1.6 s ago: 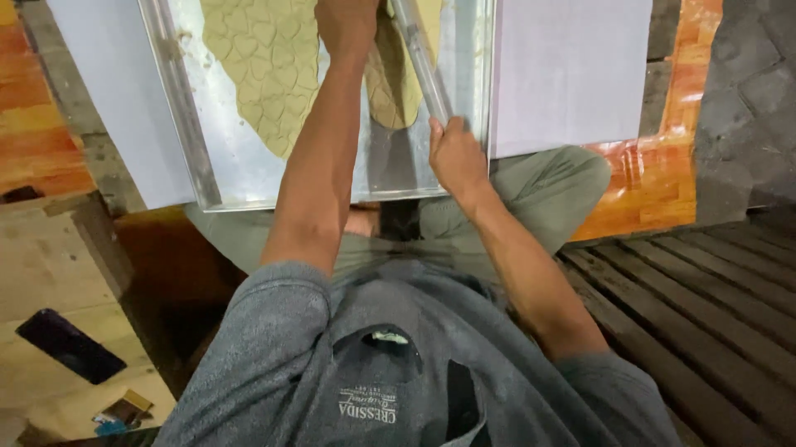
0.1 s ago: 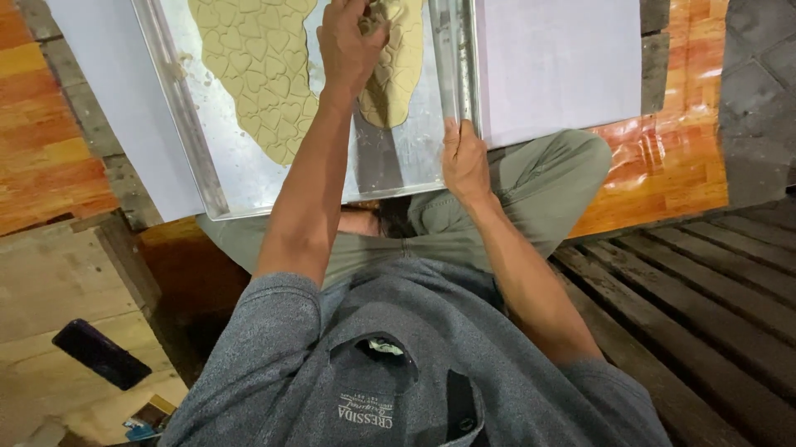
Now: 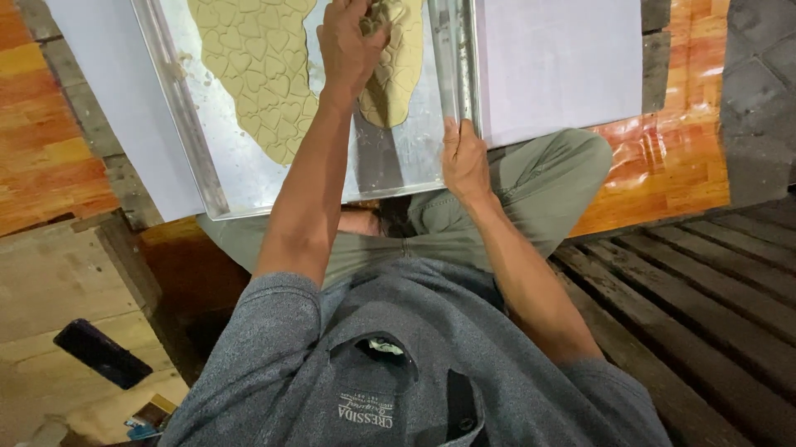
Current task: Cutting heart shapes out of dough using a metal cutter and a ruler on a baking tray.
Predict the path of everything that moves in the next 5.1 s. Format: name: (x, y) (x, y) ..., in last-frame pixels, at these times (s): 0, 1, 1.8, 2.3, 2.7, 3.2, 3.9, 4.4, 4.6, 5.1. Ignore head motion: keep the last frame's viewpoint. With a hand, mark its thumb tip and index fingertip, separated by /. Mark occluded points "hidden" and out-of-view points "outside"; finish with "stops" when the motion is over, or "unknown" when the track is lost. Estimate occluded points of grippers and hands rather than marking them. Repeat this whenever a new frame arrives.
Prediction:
heart-shaped metal cutter: (376, 15) hidden hidden (395, 11) (393, 11) (400, 16) (402, 6) (404, 5) (404, 3) hidden
long metal ruler: (449, 60) (428, 61) (419, 67) (473, 64) (475, 66) (473, 67) (473, 68) (472, 68) (467, 65) (437, 56)
left hand: (387, 26)/outside (383, 9)/(370, 8) (386, 18)/(377, 10) (385, 20)/(384, 4) (400, 19)/(387, 12) (404, 28)/(405, 3) (405, 17)/(403, 4) (397, 27)/outside (384, 20)/outside (376, 8)/outside
right hand: (450, 125)/(453, 142) (438, 124)/(448, 145) (435, 128)/(446, 147) (467, 128)/(457, 148) (469, 129)/(458, 147) (468, 130)/(460, 150) (467, 130)/(458, 149) (469, 129)/(461, 153) (468, 122)/(461, 148) (442, 114)/(449, 139)

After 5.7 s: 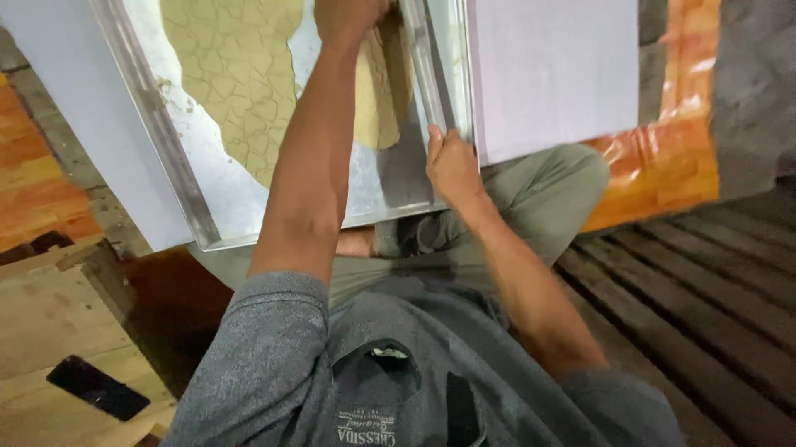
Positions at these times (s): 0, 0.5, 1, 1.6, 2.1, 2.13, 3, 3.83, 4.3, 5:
heart-shaped metal cutter: hidden (395, 0) (393, 5) (395, 6) (365, 2) (365, 2) (369, 2) stops
long metal ruler: (425, 67) (463, 65) (430, 55) (471, 60) (474, 63) (474, 63) (475, 65) (470, 67) (462, 64) (414, 54)
left hand: (370, 5)/outside (394, 18)/outside (392, 22)/outside (401, 20)/(387, 0) (367, 13)/outside (369, 14)/outside (369, 15)/outside (361, 12)/outside (371, 23)/outside outside/(353, 3)
right hand: (434, 130)/(442, 152) (462, 136)/(451, 156) (441, 123)/(449, 146) (464, 132)/(453, 154) (469, 132)/(452, 155) (469, 131)/(453, 154) (469, 132)/(456, 156) (466, 133)/(456, 158) (459, 132)/(453, 156) (429, 120)/(443, 140)

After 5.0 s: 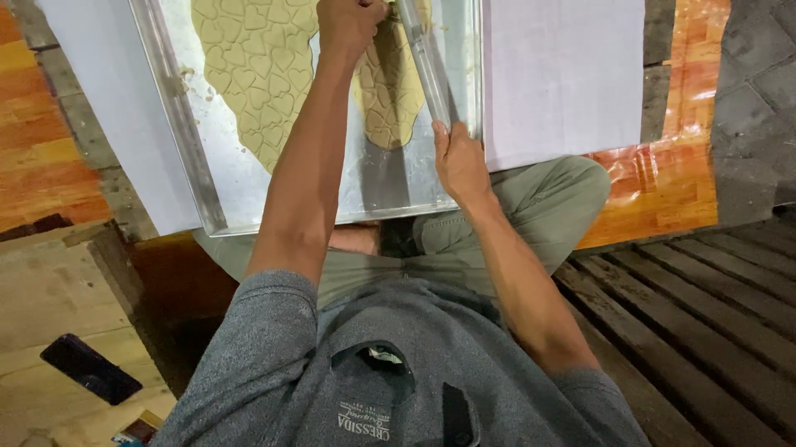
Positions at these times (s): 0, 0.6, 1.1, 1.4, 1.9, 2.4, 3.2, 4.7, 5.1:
heart-shaped metal cutter: (389, 9) (389, 9) (399, 11) outside (369, 5) (377, 4) (371, 8) (373, 29) (373, 29)
long metal ruler: (427, 63) (426, 66) (459, 76) (467, 77) (441, 71) (416, 63) (419, 61) (412, 62) (408, 65)
left hand: (379, 8)/(373, 15) (372, 14)/(359, 23) (401, 27)/(391, 7) outside (369, 23)/outside (365, 11)/(364, 2) (373, 22)/outside (361, 3)/(356, 9) (355, 20)/(361, 17)
right hand: (438, 126)/(449, 146) (439, 124)/(450, 147) (461, 147)/(463, 164) (465, 144)/(460, 166) (446, 139)/(450, 163) (433, 128)/(444, 146) (432, 124)/(444, 141) (429, 121)/(440, 141) (429, 125)/(447, 140)

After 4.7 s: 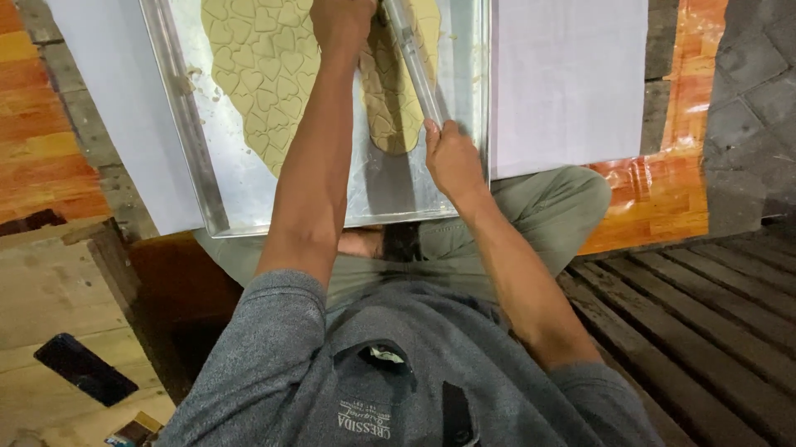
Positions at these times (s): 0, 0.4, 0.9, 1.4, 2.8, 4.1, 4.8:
heart-shaped metal cutter: (383, 16) (383, 16) (383, 16) (383, 16) (383, 16) (380, 4) outside
long metal ruler: (415, 65) (411, 67) (415, 57) (435, 19) (420, 43) (470, 62) (476, 63)
left hand: (367, 6)/(362, 12) (361, 22)/(367, 19) (339, 68)/(340, 62) (390, 200)/(392, 187) (399, 226)/(392, 222) (372, 19)/outside outside
right hand: (431, 122)/(441, 143) (430, 126)/(447, 142) (436, 117)/(457, 126) (445, 103)/(457, 118) (436, 119)/(452, 134) (460, 138)/(465, 135) (468, 137)/(467, 143)

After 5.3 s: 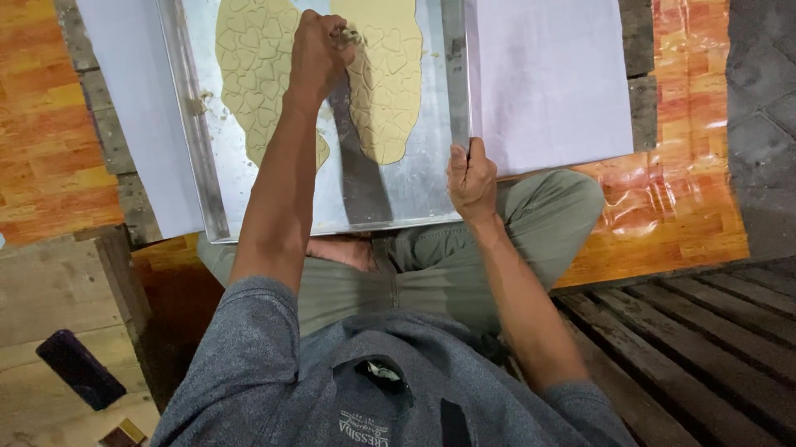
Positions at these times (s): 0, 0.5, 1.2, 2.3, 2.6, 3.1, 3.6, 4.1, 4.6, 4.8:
heart-shaped metal cutter: (347, 40) (352, 40) (356, 49) (356, 49) (356, 49) (361, 53) (360, 48) (364, 51) (316, 36) (339, 35)
long metal ruler: (458, 79) (432, 76) (382, 77) (393, 76) (439, 77) (402, 81) (396, 86) (410, 85) (440, 88) (437, 87)
left hand: (351, 48)/(342, 25) (354, 44)/(335, 16) (342, 42)/(343, 48) (322, 76)/(326, 83) (335, 85)/(328, 69) (352, 58)/(342, 40) (358, 57)/(354, 37) (364, 59)/(360, 38) (329, 39)/(320, 34) (346, 40)/(336, 44)
right hand: (455, 148)/(458, 154) (441, 146)/(453, 156) (411, 134)/(430, 146) (422, 119)/(443, 133) (450, 150)/(456, 165) (423, 145)/(435, 159) (419, 145)/(434, 164) (431, 151)/(444, 168) (443, 159)/(449, 173) (442, 158)/(446, 174)

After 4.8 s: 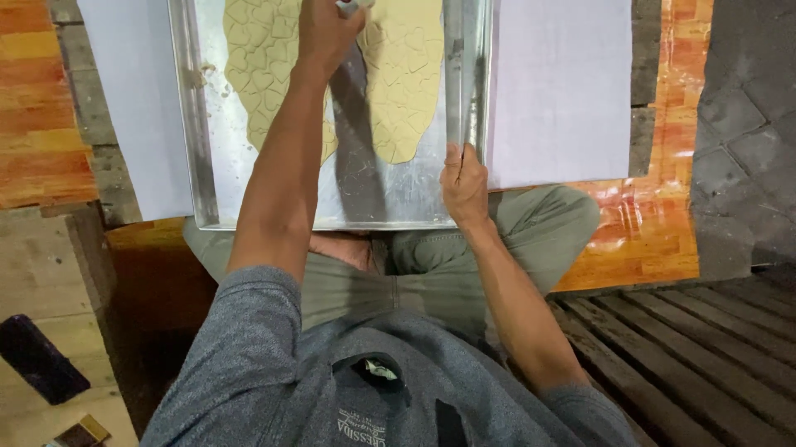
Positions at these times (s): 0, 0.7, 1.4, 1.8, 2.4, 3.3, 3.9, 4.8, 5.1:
heart-shaped metal cutter: (354, 5) (373, 11) (373, 11) (373, 11) (373, 12) (374, 15) (379, 16) (399, 9) (399, 7)
long metal ruler: (455, 75) (431, 66) (414, 57) (405, 56) (398, 60) (414, 59) (454, 52) (456, 58) (437, 54)
left hand: (361, 12)/(349, 15) (348, 7)/(342, 6) (355, 15)/(355, 14) (353, 24)/(347, 15) (361, 9)/(354, 19) (365, 23)/(361, 11) (373, 25)/(369, 11) (391, 23)/(384, 12) (392, 10)/(383, 11)
right hand: (451, 148)/(452, 165) (438, 129)/(445, 153) (426, 119)/(439, 141) (420, 118)/(436, 138) (416, 115)/(430, 138) (432, 124)/(444, 142) (456, 113)/(457, 125) (459, 124)/(465, 146) (444, 114)/(456, 136)

